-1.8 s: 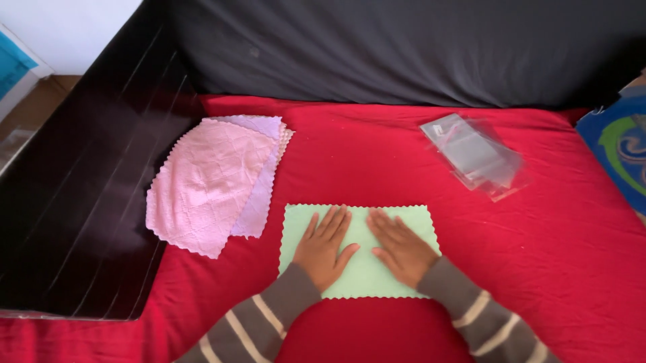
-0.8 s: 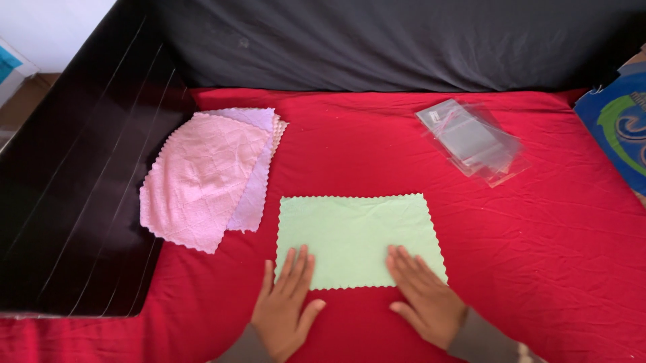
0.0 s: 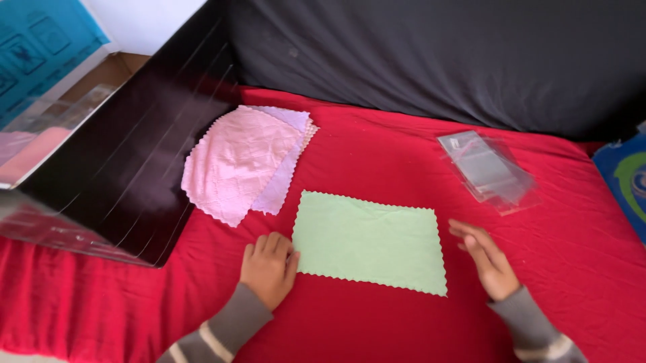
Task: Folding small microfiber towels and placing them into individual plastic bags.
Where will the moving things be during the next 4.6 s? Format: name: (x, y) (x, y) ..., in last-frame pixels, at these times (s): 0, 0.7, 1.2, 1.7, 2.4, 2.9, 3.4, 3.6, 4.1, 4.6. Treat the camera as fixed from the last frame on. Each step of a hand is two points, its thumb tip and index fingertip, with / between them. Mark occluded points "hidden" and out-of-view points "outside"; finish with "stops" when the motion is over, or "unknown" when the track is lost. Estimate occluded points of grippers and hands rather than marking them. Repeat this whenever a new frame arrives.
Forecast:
green and lavender microfiber towel: (368, 242) (389, 247) (391, 246) (388, 244) (380, 243) (386, 249) (385, 237) (387, 240) (386, 242) (379, 245)
left hand: (296, 254)/(288, 255) (351, 251)/(354, 246) (355, 257)/(364, 252) (361, 268)/(366, 270) (364, 269)/(357, 276) (356, 255)/(347, 231) (375, 284)/(346, 233) (378, 289)/(346, 234) (380, 289)/(357, 245) (384, 304)/(359, 254)
right hand: (469, 238)/(453, 223) (445, 214)/(437, 204) (442, 216)/(433, 208) (392, 202)/(379, 194) (358, 197)/(365, 202) (350, 213)/(340, 198) (345, 235)/(331, 208) (343, 226)/(332, 200) (340, 215)/(331, 191) (330, 202)/(322, 179)

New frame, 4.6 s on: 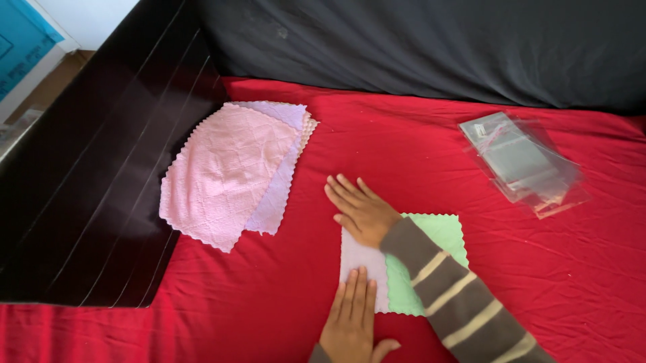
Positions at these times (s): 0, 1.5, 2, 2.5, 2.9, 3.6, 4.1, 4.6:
green and lavender microfiber towel: (396, 264) (407, 263) (408, 262) (381, 263) (378, 262) (375, 262) (373, 261) (376, 257)
left hand: (405, 343)/(372, 280) (402, 340)/(385, 278) (399, 333)/(383, 278) (366, 289)/(364, 267) (353, 292)/(352, 274) (344, 292)/(341, 274) (358, 278)/(350, 244) (358, 277)/(346, 242)
right hand: (336, 215)/(326, 188) (443, 217)/(444, 216) (445, 215)/(441, 214) (383, 214)/(367, 209) (365, 215)/(359, 213) (354, 208)/(350, 208) (357, 255)/(359, 217) (401, 234)/(404, 201)

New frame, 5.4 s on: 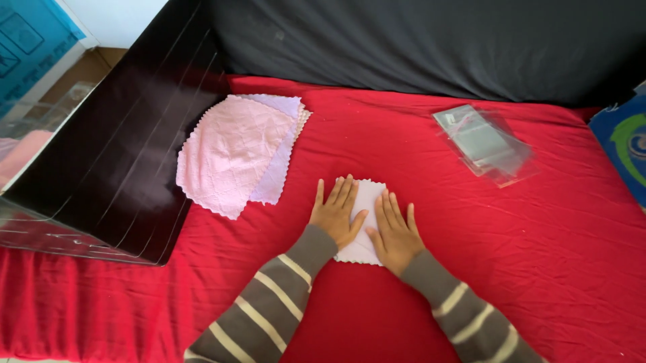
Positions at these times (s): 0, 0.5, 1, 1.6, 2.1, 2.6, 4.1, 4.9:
green and lavender microfiber towel: (362, 222) (363, 222) (363, 223) (363, 225) (361, 221) (362, 225) (358, 244) (358, 229)
left hand: (367, 214)/(355, 183) (362, 214)/(356, 186) (352, 208)/(358, 191) (355, 219)/(351, 188) (361, 269)/(365, 226) (331, 269)/(339, 234) (335, 294)/(345, 258) (342, 214)/(338, 218)
right hand: (368, 230)/(377, 200) (371, 266)/(375, 230) (350, 294)/(342, 259) (366, 205)/(376, 179) (369, 252)/(363, 222) (382, 273)/(382, 231) (373, 271)/(354, 252) (376, 213)/(377, 220)

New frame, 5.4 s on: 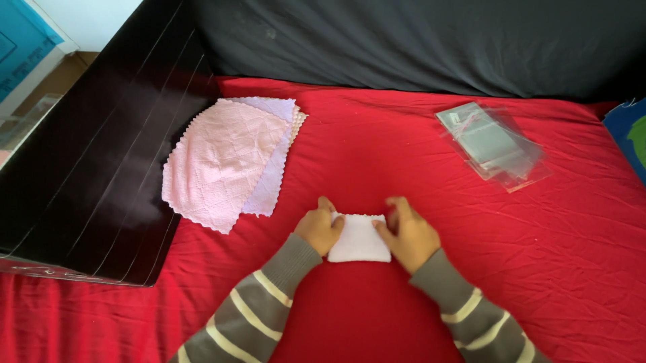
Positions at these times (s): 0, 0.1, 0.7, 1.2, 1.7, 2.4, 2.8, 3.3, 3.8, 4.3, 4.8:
green and lavender microfiber towel: (358, 238) (355, 235) (370, 231) (358, 241) (359, 237) (367, 240) (369, 255) (375, 226) stops
left hand: (342, 217)/(330, 212) (342, 217)/(331, 212) (381, 228)/(364, 207) (369, 240)/(358, 202) (376, 257)/(349, 208) (362, 228)/(367, 203) (375, 240)/(380, 228) (339, 195)/(343, 185) (374, 235)/(368, 201) (385, 250)/(361, 204) (382, 250)/(360, 205)
right hand: (375, 224)/(388, 209) (365, 228)/(370, 197) (345, 258)/(345, 223) (348, 260)/(356, 213) (360, 258)/(370, 211) (406, 210)/(405, 183) (412, 204)/(392, 198) (392, 217)/(392, 197) (373, 237)/(372, 206) (364, 248)/(381, 208) (377, 241)/(387, 205)

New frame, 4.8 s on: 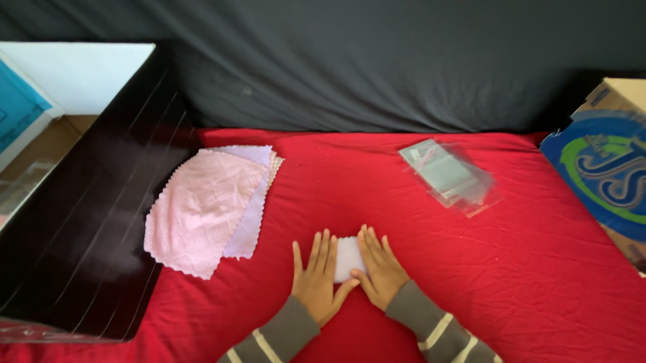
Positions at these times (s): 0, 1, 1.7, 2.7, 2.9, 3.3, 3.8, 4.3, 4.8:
clear plastic bag: hidden (462, 181) (325, 220) (335, 234) (332, 242) (321, 245) (316, 238) (317, 243) (351, 272)
left hand: (357, 278)/(334, 236) (367, 294)/(364, 252) (334, 256)/(324, 223) (327, 253)/(342, 241) (333, 258)/(344, 252) (319, 246)/(323, 239) (308, 233)/(316, 232) (315, 237)/(323, 238) (347, 271)/(360, 267)
right hand: (353, 270)/(360, 235) (449, 209)/(450, 200) (353, 245)/(346, 228) (359, 248)/(361, 242) (357, 250)/(356, 241) (349, 269)/(346, 250) (345, 275)/(343, 245) (363, 237)/(356, 227) (350, 278)/(353, 232)

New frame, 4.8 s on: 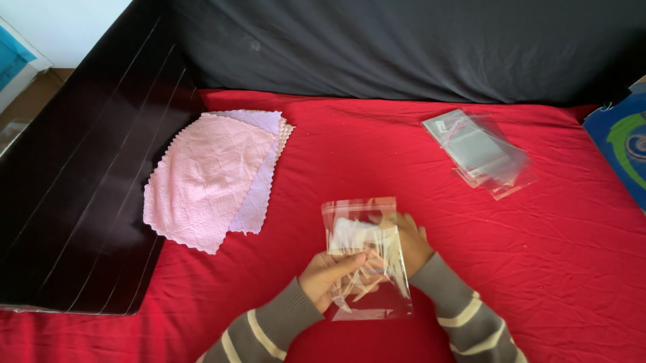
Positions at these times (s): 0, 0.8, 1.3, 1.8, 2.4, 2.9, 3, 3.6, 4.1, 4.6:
green and lavender microfiber towel: (358, 238) (481, 178) (393, 206) (395, 216) (387, 216) (396, 228) (395, 232) (400, 249) (400, 263) (402, 269)
clear plastic bag: (366, 258) (379, 267) (378, 268) (382, 280) (383, 275) (381, 283) (380, 291) (379, 302) (367, 312) (365, 312)
left hand: (363, 258)/(377, 253) (375, 268)/(387, 271) (377, 271)/(391, 268) (379, 277)/(397, 280) (375, 269)/(393, 273) (373, 271)/(394, 262) (374, 271)/(392, 260) (375, 280)/(394, 274) (373, 273)/(391, 270) (373, 272)/(389, 274)
right hand: (363, 261)/(368, 212) (493, 187)/(504, 187) (405, 217)/(416, 193) (409, 228)/(418, 194) (401, 223)/(407, 190) (408, 232)/(400, 187) (408, 235)/(398, 188) (409, 257)/(388, 206) (385, 256)/(369, 247) (388, 256)/(370, 258)

